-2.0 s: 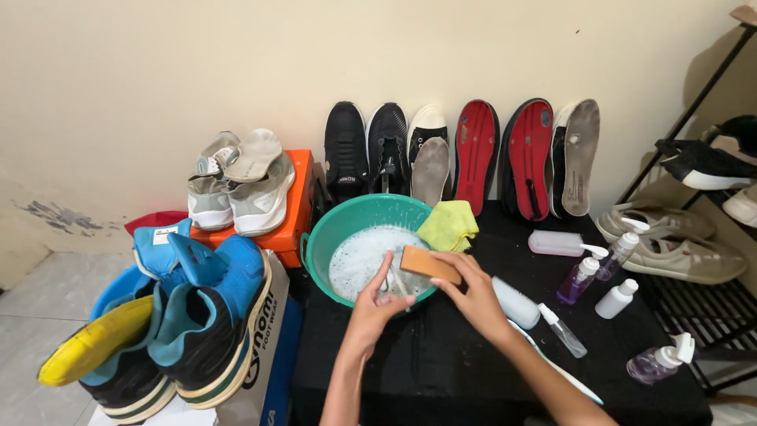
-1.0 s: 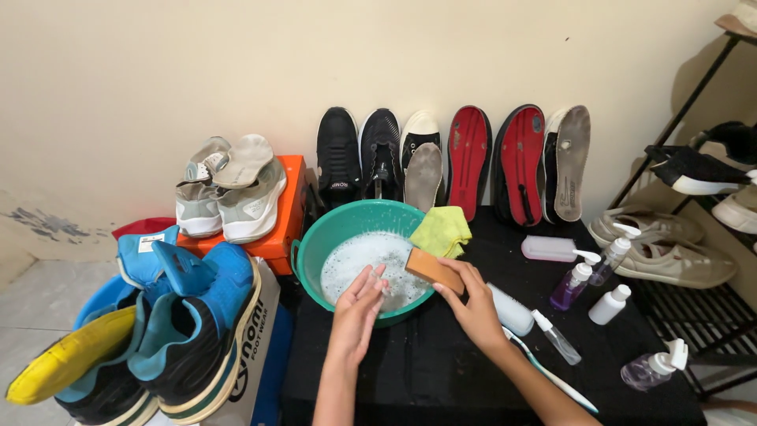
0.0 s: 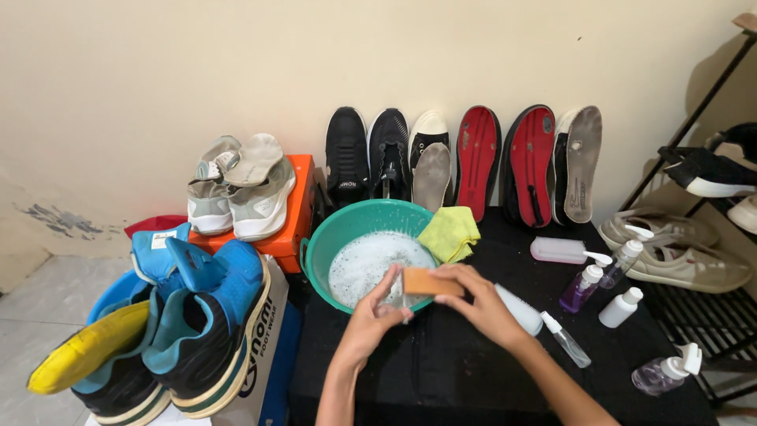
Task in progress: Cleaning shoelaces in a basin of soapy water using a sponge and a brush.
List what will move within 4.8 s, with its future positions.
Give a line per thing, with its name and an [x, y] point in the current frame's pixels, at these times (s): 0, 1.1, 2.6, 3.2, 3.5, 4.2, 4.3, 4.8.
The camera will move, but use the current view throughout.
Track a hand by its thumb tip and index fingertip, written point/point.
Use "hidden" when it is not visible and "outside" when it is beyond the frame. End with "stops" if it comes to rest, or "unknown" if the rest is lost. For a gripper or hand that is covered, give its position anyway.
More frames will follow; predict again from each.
wooden scrub brush: [432, 283] [449, 270] [441, 281] [433, 287] [440, 274] [445, 275] [430, 293] [435, 283]
left hand: [410, 312]/[395, 262] [418, 313]/[389, 256] [421, 304]/[404, 257] [420, 312]/[400, 256] [414, 302]/[381, 252] [416, 318]/[387, 263] [416, 318]/[395, 264] [415, 319]/[388, 261]
right hand: [438, 300]/[429, 273] [452, 287]/[451, 263] [446, 299]/[441, 272] [438, 302]/[429, 277] [445, 291]/[441, 265] [449, 293]/[444, 267] [438, 310]/[428, 285] [441, 302]/[433, 275]

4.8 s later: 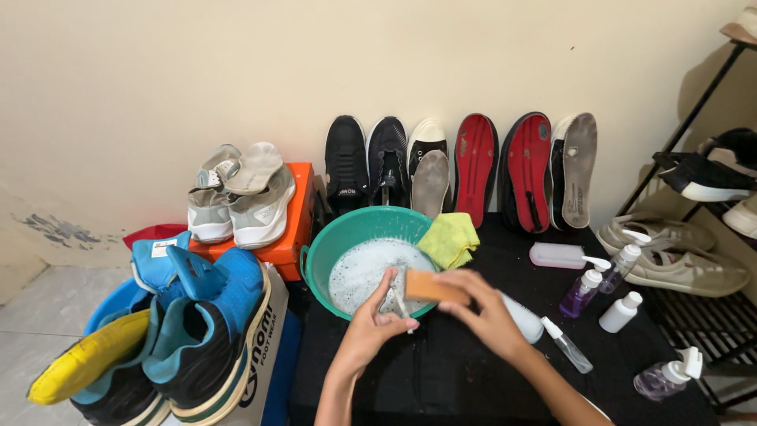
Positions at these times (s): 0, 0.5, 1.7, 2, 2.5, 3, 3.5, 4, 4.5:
wooden scrub brush: [435, 288] [456, 272] [426, 292] [425, 297] [445, 274] [430, 292] [440, 280] stops
left hand: [416, 323]/[389, 266] [401, 298]/[386, 266] [414, 317]/[391, 265] [414, 315]/[390, 265] [394, 295]/[389, 274] [409, 316]/[393, 271] [414, 315]/[392, 270] [408, 313]/[384, 266] [389, 296]/[395, 287]
right hand: [442, 306]/[434, 279] [460, 289]/[458, 264] [434, 310]/[425, 286] [432, 313]/[423, 289] [448, 290]/[447, 266] [438, 307]/[428, 284] [446, 292]/[439, 271] stops

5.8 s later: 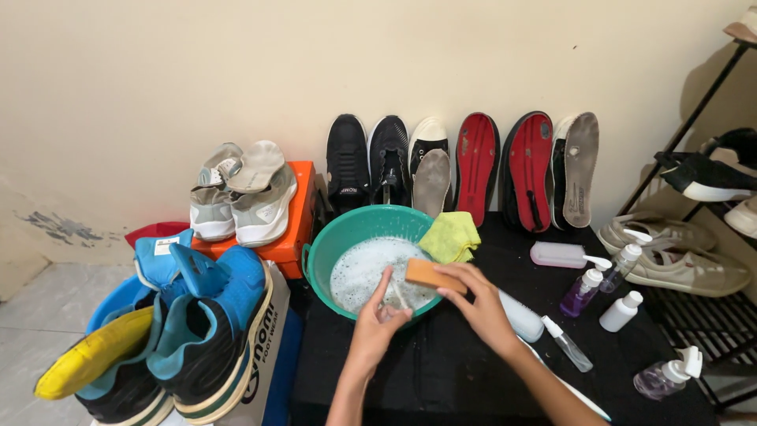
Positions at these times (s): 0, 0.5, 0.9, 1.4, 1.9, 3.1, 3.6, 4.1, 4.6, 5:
wooden scrub brush: [435, 276] [441, 275] [426, 288] [429, 285] [439, 271] [425, 287] [447, 271] [426, 285] [421, 290] [456, 265]
grey-white shoelace: [397, 296] [390, 300] [396, 305] [395, 302] [380, 294] [394, 304] [390, 301] [396, 302] [394, 306] [385, 296]
left hand: [411, 309]/[387, 264] [385, 295]/[385, 278] [405, 311]/[388, 267] [404, 312]/[386, 267] [390, 291]/[361, 258] [406, 310]/[390, 268] [389, 296]/[390, 281] [409, 317]/[385, 268] [410, 317]/[384, 266] [395, 295]/[375, 258]
right hand: [441, 291]/[436, 268] [446, 291]/[441, 269] [435, 304]/[425, 282] [439, 301]/[430, 280] [446, 286]/[441, 264] [434, 301]/[426, 283] [451, 284]/[448, 266] [433, 299]/[426, 281] [428, 304]/[420, 286] [460, 278]/[459, 262]

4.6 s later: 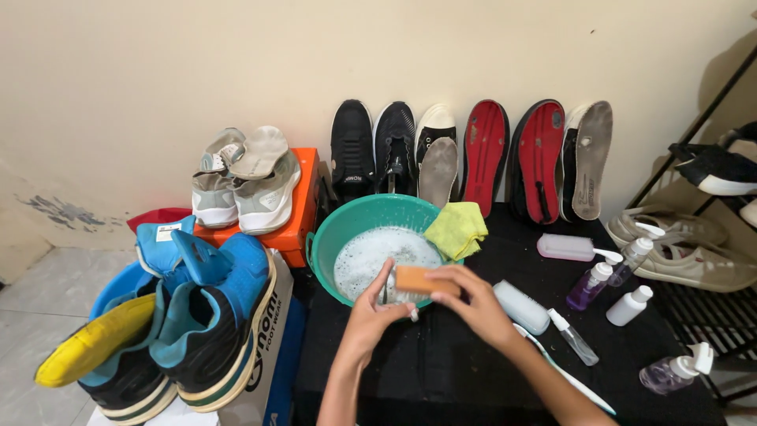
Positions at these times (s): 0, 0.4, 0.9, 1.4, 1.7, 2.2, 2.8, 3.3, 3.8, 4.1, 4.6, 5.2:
wooden scrub brush: [426, 282] [462, 257] [449, 263] [432, 277] [431, 276] [444, 265] [441, 267] [439, 267] [442, 266] [455, 261] [433, 278] [432, 270]
left hand: [415, 308]/[389, 257] [400, 286]/[380, 249] [397, 282]/[394, 265] [420, 307]/[394, 251] [417, 305]/[383, 249] [404, 292]/[395, 260] [397, 283]/[395, 260] [414, 308]/[393, 255] [412, 302]/[383, 250] [413, 292]/[420, 277] [417, 301]/[395, 254] [410, 295]/[388, 250]
right hand: [433, 295]/[425, 277] [466, 270]/[465, 253] [455, 277]/[452, 259] [440, 293]/[432, 272] [439, 291]/[433, 270] [452, 278]/[448, 259] [450, 281]/[445, 262] [444, 282]/[440, 262] [446, 280]/[442, 261] [459, 271]/[457, 254] [444, 292]/[435, 271] [438, 285]/[433, 264]

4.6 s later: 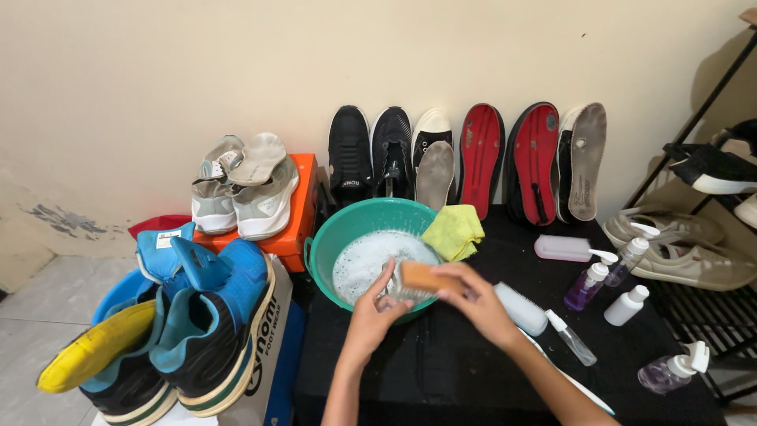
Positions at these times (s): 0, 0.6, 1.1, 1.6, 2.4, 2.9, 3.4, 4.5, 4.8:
wooden scrub brush: [429, 279] [428, 271] [443, 264] [445, 264] [432, 271] [446, 259] [440, 264] [425, 274] [451, 257]
left hand: [414, 303]/[392, 256] [407, 296]/[385, 253] [389, 291]/[397, 284] [391, 291]/[400, 283] [409, 306]/[381, 259] [403, 293]/[375, 250] [400, 286]/[399, 274] [409, 299]/[387, 256] [405, 294]/[383, 252]
right hand: [441, 293]/[431, 273] [434, 286]/[430, 265] [448, 277]/[446, 259] [449, 276]/[447, 258] [439, 286]/[436, 267] [450, 272]/[450, 254] [444, 277]/[444, 260] [432, 290]/[428, 269] [455, 270]/[457, 253]

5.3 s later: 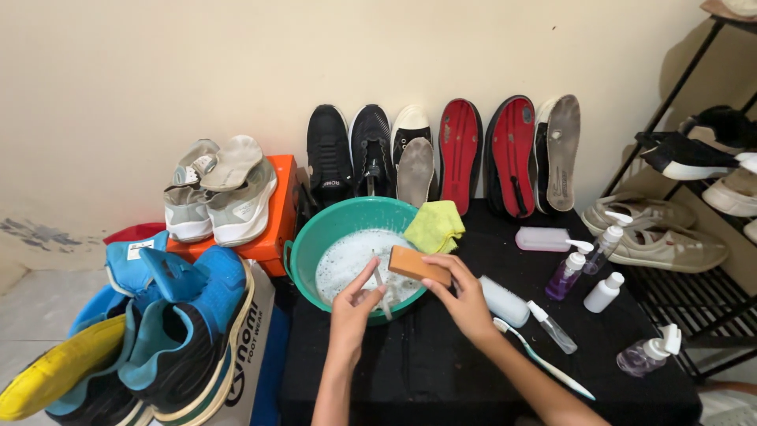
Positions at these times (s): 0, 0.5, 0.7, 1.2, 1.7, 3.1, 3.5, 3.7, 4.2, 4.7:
wooden scrub brush: [420, 266] [481, 244] [497, 260] [457, 316] hidden [463, 320] stops
grey-white shoelace: [381, 288] [374, 289] [378, 293] [378, 295] [376, 295] [383, 292] [385, 284] [380, 292] [365, 274] [380, 286]
left hand: [384, 286]/[376, 257] [371, 282]/[348, 252] [366, 280]/[348, 254] [377, 287]/[377, 273] [370, 281]/[373, 271] [370, 287]/[377, 283] [376, 298]/[361, 252] [386, 289]/[390, 280] [316, 271]/[325, 274] [379, 274]/[361, 290]
right hand: [425, 280]/[423, 261] [503, 246]/[495, 247] [515, 255]/[502, 267] [466, 308]/[468, 319] [379, 281]/[373, 287] [377, 278]/[389, 289] [385, 273]/[395, 285] [381, 274]/[389, 285] [401, 259]/[406, 273] [381, 268]/[385, 281]

